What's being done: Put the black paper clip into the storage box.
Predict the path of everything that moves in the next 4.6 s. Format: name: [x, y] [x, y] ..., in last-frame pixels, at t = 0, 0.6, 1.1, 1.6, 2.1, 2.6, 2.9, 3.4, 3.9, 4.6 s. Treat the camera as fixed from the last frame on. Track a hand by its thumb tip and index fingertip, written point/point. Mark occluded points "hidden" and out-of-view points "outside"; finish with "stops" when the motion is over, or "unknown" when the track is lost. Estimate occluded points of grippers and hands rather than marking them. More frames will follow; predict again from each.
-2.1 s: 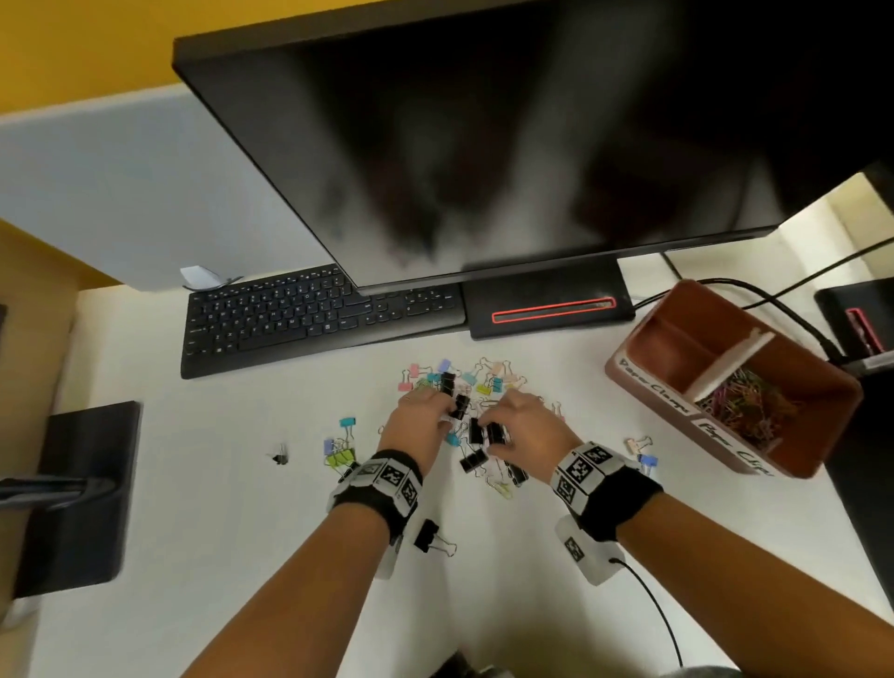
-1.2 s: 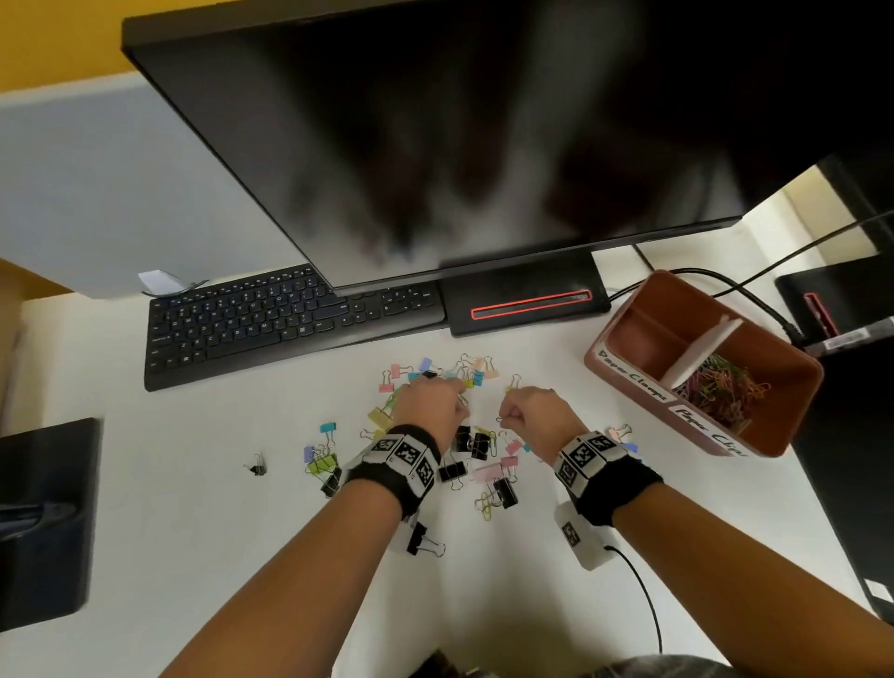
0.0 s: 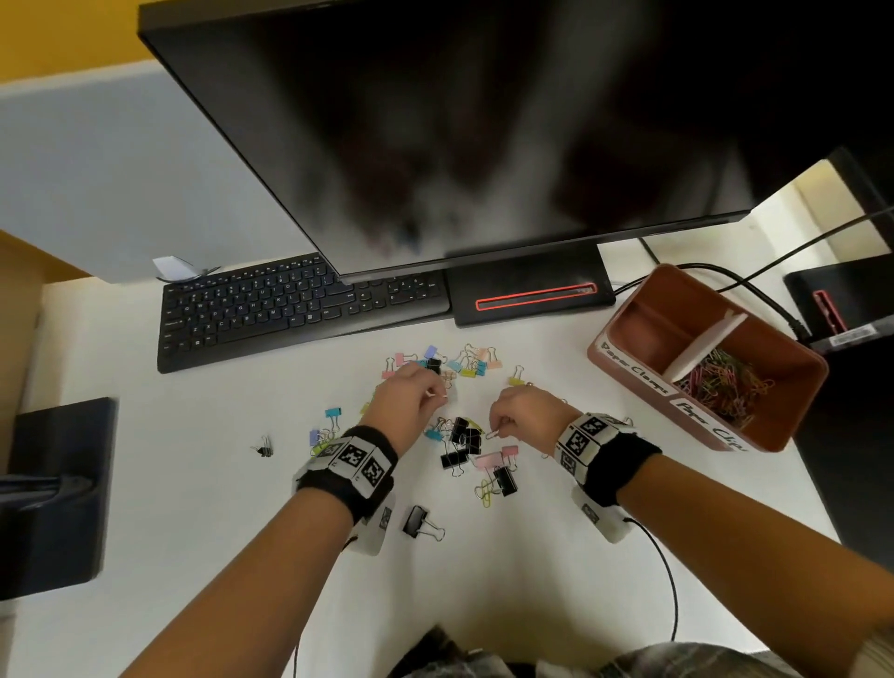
black binder clip: [474, 440] [468, 444] [503, 431] [507, 412] stops
left hand: [442, 396]/[439, 398] [467, 498]/[480, 464] [455, 475]/[467, 445] [468, 450]/[463, 452] [725, 382]/[717, 373] [605, 382]/[614, 371] [368, 423]/[353, 397] [361, 410]/[355, 392] [386, 401]/[377, 394] [377, 409]/[386, 410]
right hand: [501, 428]/[493, 426] [481, 427]/[463, 413] [519, 414]/[514, 411] [559, 425]/[553, 421] [771, 362]/[762, 343] [648, 386]/[640, 370] [497, 469]/[467, 437] [518, 422]/[507, 416] [484, 484]/[484, 470] [490, 475]/[483, 473]

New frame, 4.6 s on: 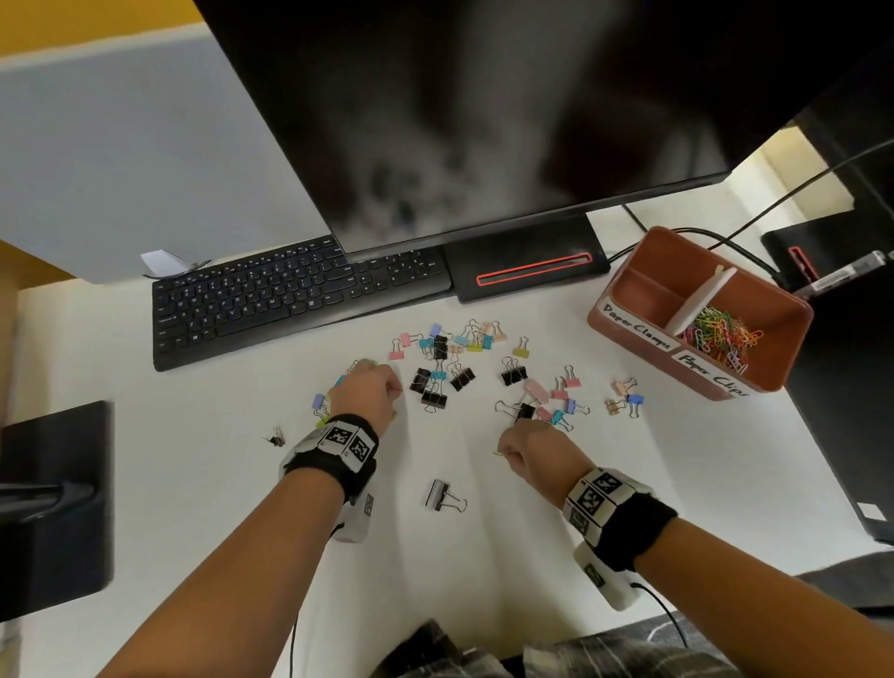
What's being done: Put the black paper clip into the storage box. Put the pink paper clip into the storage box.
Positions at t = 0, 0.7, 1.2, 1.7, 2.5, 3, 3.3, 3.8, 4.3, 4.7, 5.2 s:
left hand: [389, 389]/[397, 390] [339, 417]/[339, 421] [332, 423]/[331, 426] [382, 490]/[376, 492] [389, 422]/[384, 427] [480, 373]/[482, 375] [737, 327]/[754, 321] [614, 326]/[630, 307] [545, 424]/[534, 384] [535, 410]/[530, 395] [532, 413]/[530, 386]
right hand: [507, 443]/[498, 443] [532, 421]/[524, 412] [510, 440]/[510, 447] [445, 380]/[448, 386] [483, 416]/[487, 422] [692, 344]/[688, 331] [783, 336]/[783, 315] [688, 389]/[680, 361] [611, 417]/[593, 396] [603, 414]/[593, 401] [610, 405]/[592, 394]

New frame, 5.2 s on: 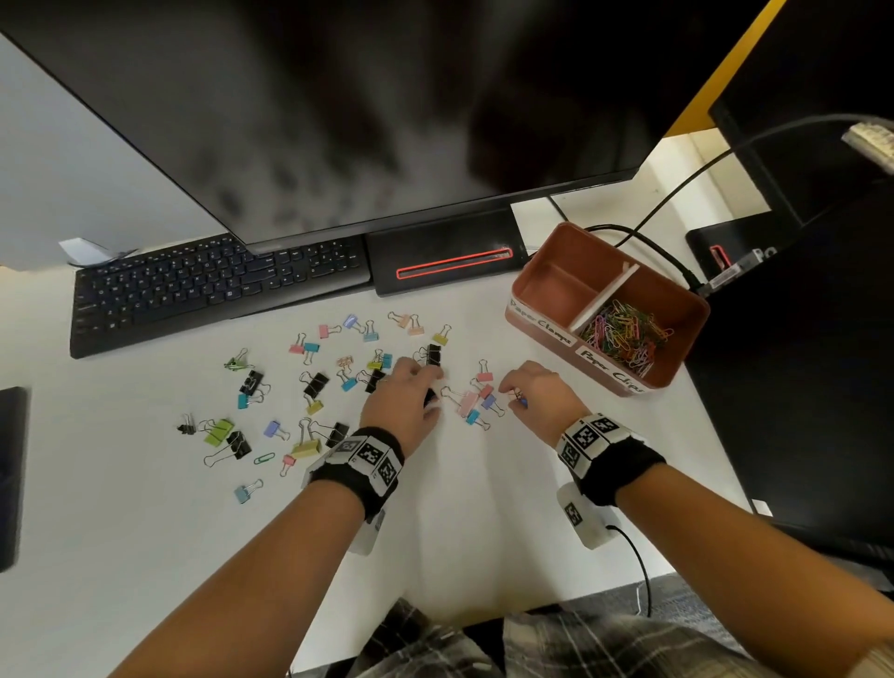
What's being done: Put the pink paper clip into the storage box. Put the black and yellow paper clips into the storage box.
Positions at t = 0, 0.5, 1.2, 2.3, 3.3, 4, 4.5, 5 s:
pink binder clip: [467, 401] [432, 376] hidden [427, 391] [423, 395] [496, 328] [554, 274] [554, 274]
left hand: [438, 405]/[440, 379] [437, 387]/[431, 362] [493, 370]/[492, 375] [428, 400]/[433, 402] [426, 400]/[426, 401] [476, 303]/[480, 277] [443, 364]/[454, 327] [437, 369]/[443, 343]
right hand: [517, 399]/[503, 387] [515, 401]/[503, 390] [539, 402]/[519, 388] [542, 397]/[527, 390] [530, 380]/[522, 376] [524, 320]/[515, 281] [479, 407]/[469, 378] [482, 403]/[479, 390]

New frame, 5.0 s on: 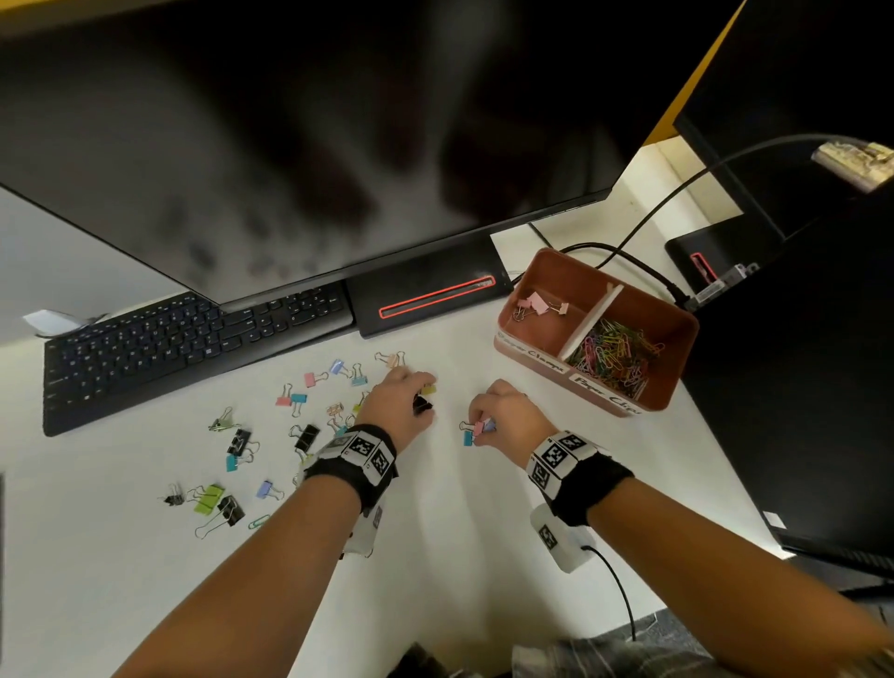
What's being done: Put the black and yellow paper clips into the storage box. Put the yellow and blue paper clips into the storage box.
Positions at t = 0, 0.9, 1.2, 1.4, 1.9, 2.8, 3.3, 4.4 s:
black binder clip: [422, 404] [448, 358] [515, 336] [559, 322] [559, 322] [559, 322] [559, 322] hidden
black binder clip: hidden hidden hidden [388, 468] [369, 471] [370, 435] [418, 410] hidden
left hand: [430, 408]/[434, 380] [467, 366]/[469, 365] [474, 311]/[497, 293] [399, 399]/[403, 379] [379, 478]/[374, 460] [384, 434]/[375, 430] [436, 413]/[424, 412] [350, 433]/[337, 394]
right hand: [480, 439]/[476, 426] [514, 369]/[513, 362] [529, 310]/[536, 282] [479, 420]/[466, 392] [463, 435]/[442, 422] [455, 429]/[447, 428] [474, 416]/[467, 413] [369, 410]/[364, 367]

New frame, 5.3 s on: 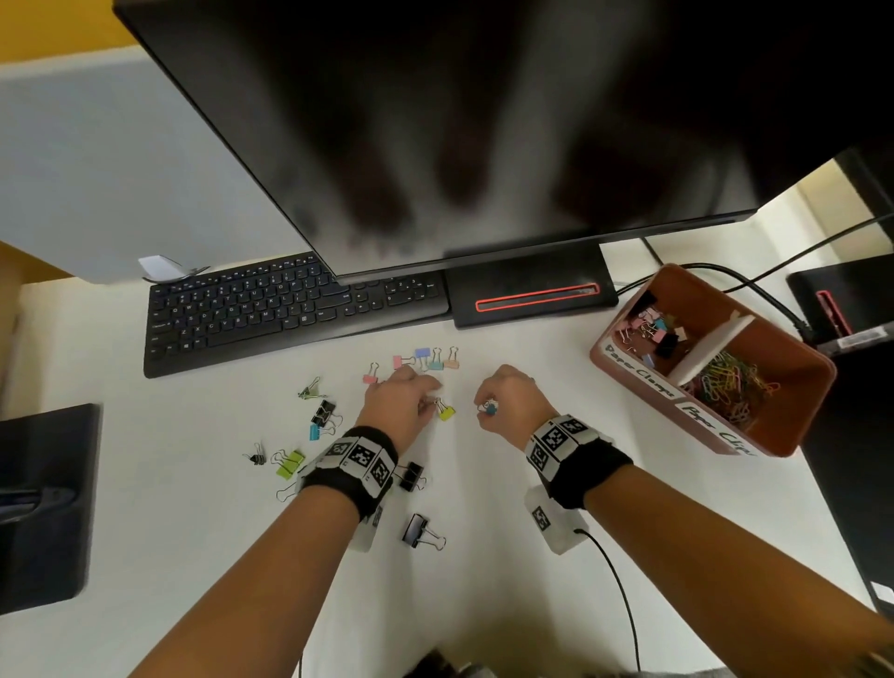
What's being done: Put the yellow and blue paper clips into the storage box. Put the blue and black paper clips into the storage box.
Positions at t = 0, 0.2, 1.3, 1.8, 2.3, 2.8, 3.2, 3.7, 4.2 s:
small yellow binder clip: [446, 412] [455, 416] [669, 340] hidden hidden hidden hidden hidden hidden
small blue binder clip: [489, 408] [491, 411] [636, 339] hidden hidden hidden hidden hidden hidden
small blue binder clip: hidden hidden hidden hidden [414, 424] [413, 421] [414, 420] [489, 381] hidden
left hand: [429, 405]/[440, 385] [460, 416]/[448, 393] [616, 341]/[606, 333] [455, 386]/[453, 359] [427, 438]/[410, 393] [408, 426]/[408, 418] [407, 417]/[408, 411] [488, 390]/[479, 389] [647, 330]/[642, 305]
right hand: [483, 413]/[477, 403] [484, 419]/[480, 409] [618, 346]/[620, 324] [549, 381]/[536, 340] [422, 389]/[412, 344] [453, 399]/[443, 381] [463, 410]/[463, 409] [611, 360]/[609, 351] [689, 316]/[673, 285]

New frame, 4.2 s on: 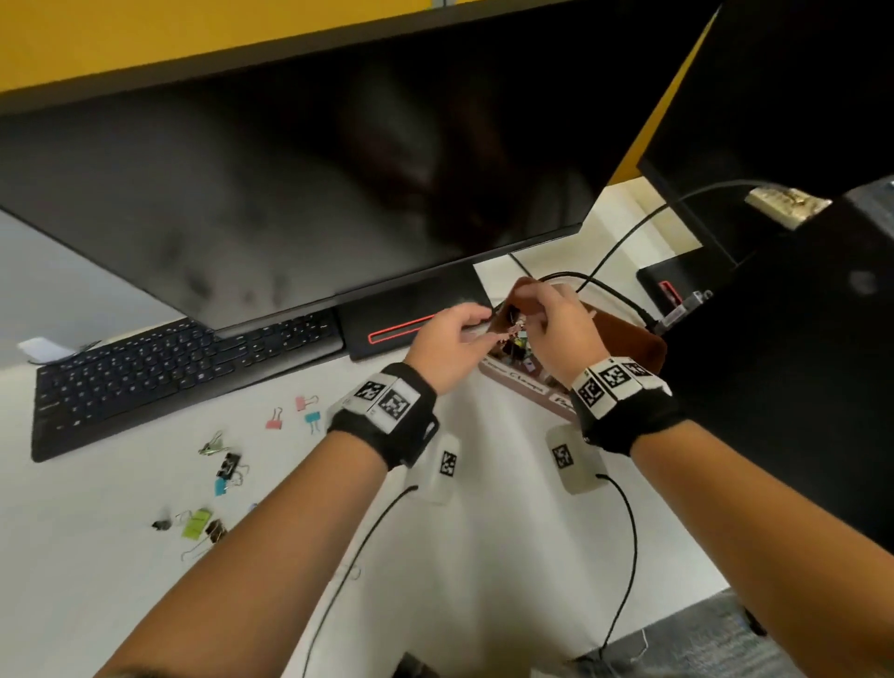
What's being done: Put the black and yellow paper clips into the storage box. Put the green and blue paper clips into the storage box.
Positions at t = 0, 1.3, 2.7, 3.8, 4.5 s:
large black binder clip: hidden [344, 522] [411, 424] hidden hidden
small blue binder clip: [313, 417] [313, 417] [313, 417] [313, 417] [320, 444]
left hand: [496, 337]/[492, 316] [263, 539]/[256, 493] [320, 435]/[322, 439] [180, 523]/[146, 488] [190, 531]/[197, 511]
right hand: [532, 319]/[517, 294] [331, 545]/[335, 529] [395, 436]/[390, 428] [327, 432]/[288, 399] [303, 463]/[301, 449]

